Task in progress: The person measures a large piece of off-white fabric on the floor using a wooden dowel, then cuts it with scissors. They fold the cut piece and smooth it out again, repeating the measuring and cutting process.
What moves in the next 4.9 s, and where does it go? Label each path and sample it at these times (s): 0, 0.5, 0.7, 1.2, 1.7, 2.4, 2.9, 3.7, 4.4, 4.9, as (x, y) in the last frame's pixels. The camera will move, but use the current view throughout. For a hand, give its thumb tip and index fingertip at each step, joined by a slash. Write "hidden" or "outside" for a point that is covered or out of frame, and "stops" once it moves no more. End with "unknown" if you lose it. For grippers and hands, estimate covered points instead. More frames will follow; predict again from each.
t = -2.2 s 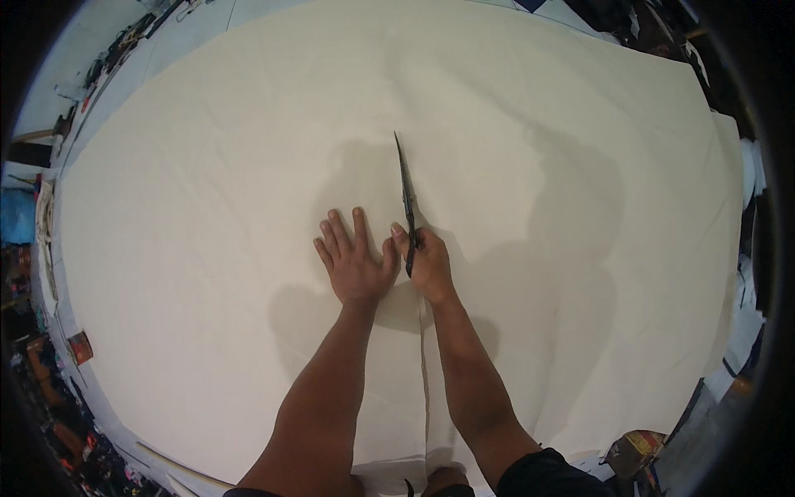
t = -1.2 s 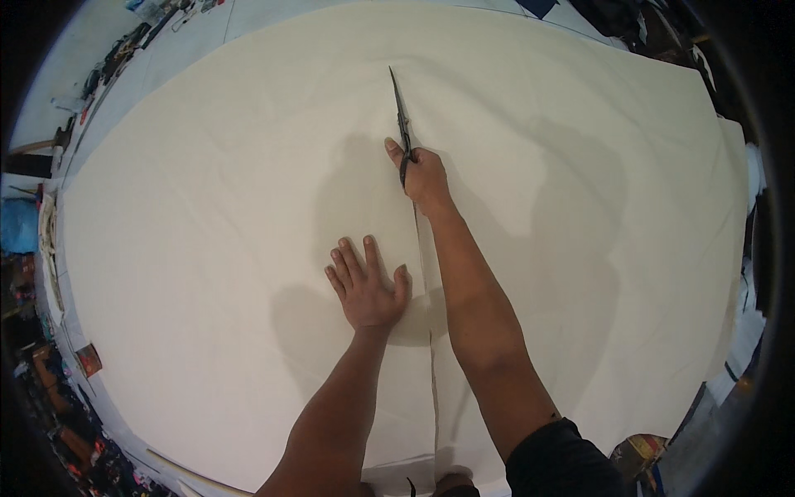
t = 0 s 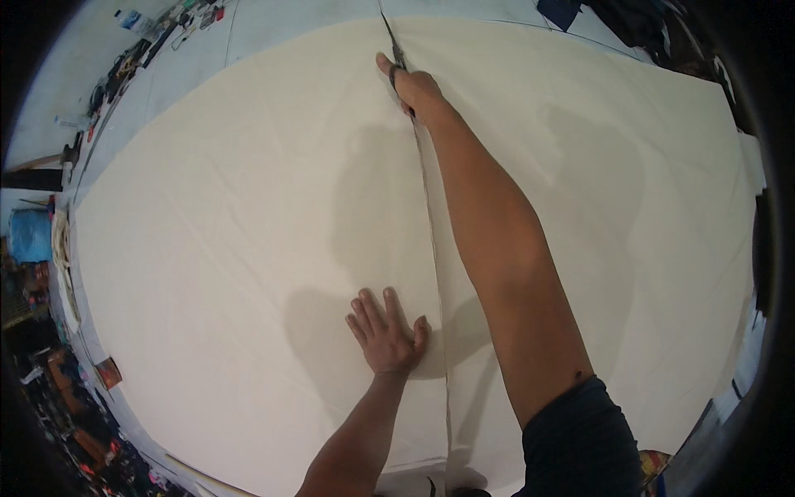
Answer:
black tailor scissors: (399, 58) (409, 48) (499, 150) (549, 421) (545, 435) outside outside outside stops
long off-white fabric length: (609, 255) (609, 255) (609, 255) (609, 255) (609, 255) (609, 255) (609, 255) (658, 385) (629, 401) (629, 401)
left hand: (420, 321)/(385, 292) (421, 320)/(388, 290) (421, 319)/(387, 290) (440, 310)/(406, 279) (393, 356)/(356, 325) outside/(327, 494) outside outside outside outside/(410, 487)
right hand: (380, 67)/(400, 104) (390, 51)/(401, 83) (475, 179)/(477, 185) (531, 419)/(551, 419) (518, 413)/(544, 413) outside (490, 495)/(495, 490) (618, 449)/(614, 439) (557, 465)/(568, 453) (460, 490)/(471, 477)

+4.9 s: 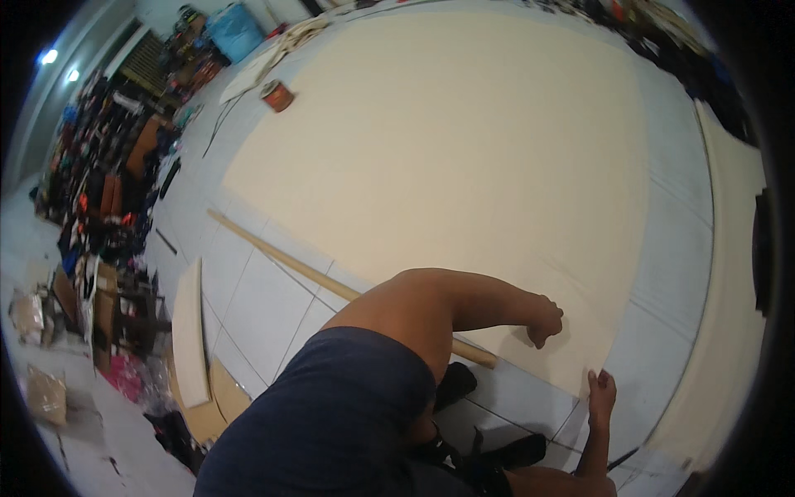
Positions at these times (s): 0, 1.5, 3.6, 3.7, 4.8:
large rectangular stack of off-white fabric: (460, 162) (535, 167) (545, 167) stops
left hand: (538, 344)/(547, 332) (567, 341)/(560, 342) stops
right hand: (591, 372)/(598, 371) (551, 353)/(564, 356) (561, 354)/(570, 362) (553, 350)/(561, 359) (562, 355)/(560, 370)

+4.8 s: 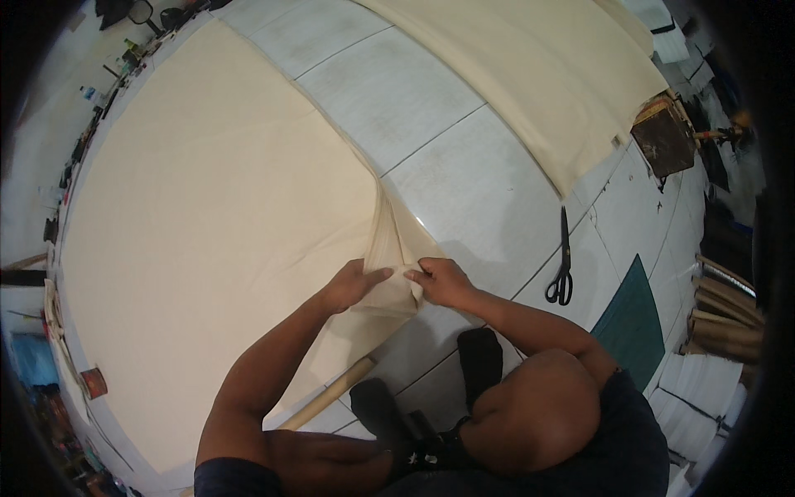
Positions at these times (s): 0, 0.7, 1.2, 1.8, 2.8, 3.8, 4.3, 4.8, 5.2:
right hand: (408, 276)/(425, 280) (401, 281)/(422, 280) (436, 246)/(452, 245) (429, 272)/(433, 283) (426, 255)/(446, 245) (404, 281)/(416, 279) (442, 244)/(453, 239) (414, 279)/(430, 283) (405, 279)/(422, 269)

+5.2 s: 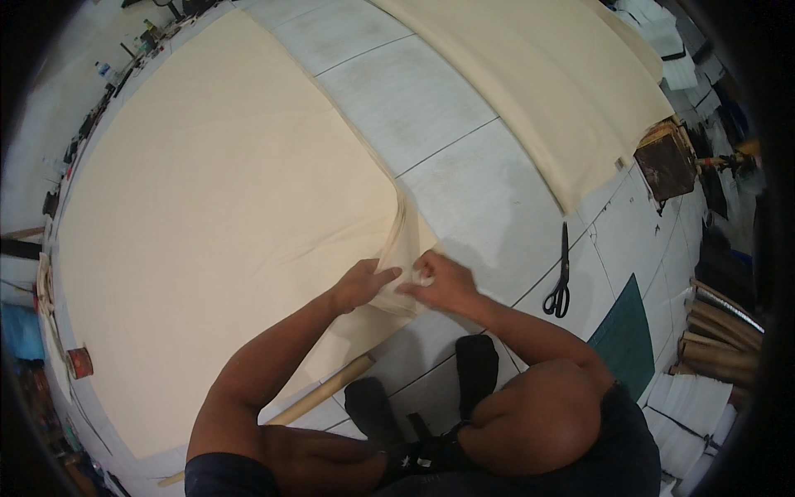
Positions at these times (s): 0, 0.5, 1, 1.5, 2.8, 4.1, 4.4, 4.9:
right hand: (409, 280)/(425, 272) (438, 266)/(449, 276) (407, 282)/(423, 286) (429, 261)/(449, 255) (404, 283)/(421, 286) (430, 257)/(447, 257) (397, 286)/(415, 287) (435, 253)/(454, 256)

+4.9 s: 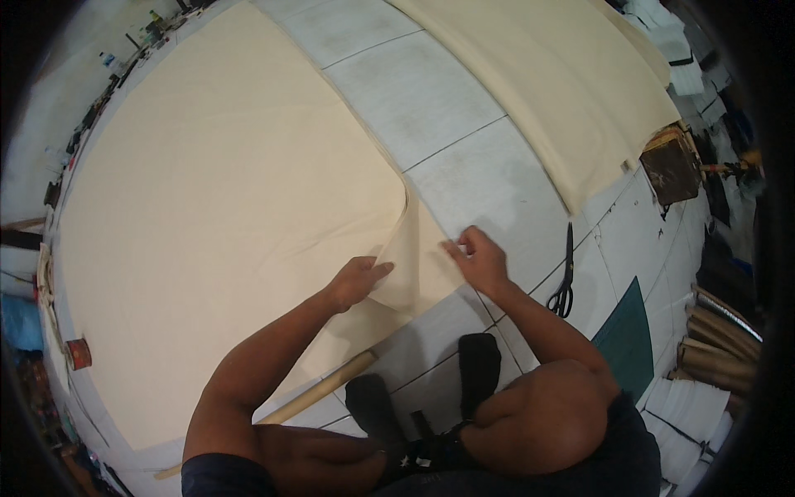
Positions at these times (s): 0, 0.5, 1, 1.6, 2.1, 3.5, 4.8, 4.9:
large rectangular stack of off-white fabric: (217, 201) (219, 202) (217, 201) (215, 203) (130, 259) stops
left hand: (390, 267)/(389, 279) (396, 267)/(395, 282) (400, 269)/(399, 278) (389, 264)/(387, 282) (361, 261)/(354, 247) outside outside outside
right hand: (442, 249)/(460, 253) (415, 276)/(429, 282) (392, 292)/(411, 284) (449, 267)/(462, 258) (468, 262)/(472, 243) (377, 354)/(364, 344) outside outside

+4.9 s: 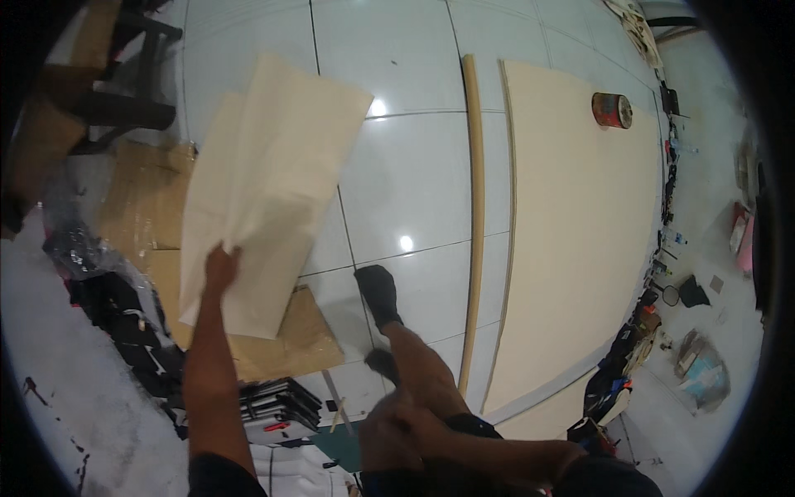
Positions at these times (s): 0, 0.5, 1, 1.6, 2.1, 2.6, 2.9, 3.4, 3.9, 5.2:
left hand: (240, 249)/(218, 241) outside unknown
right hand: (381, 430)/(384, 428) outside unknown

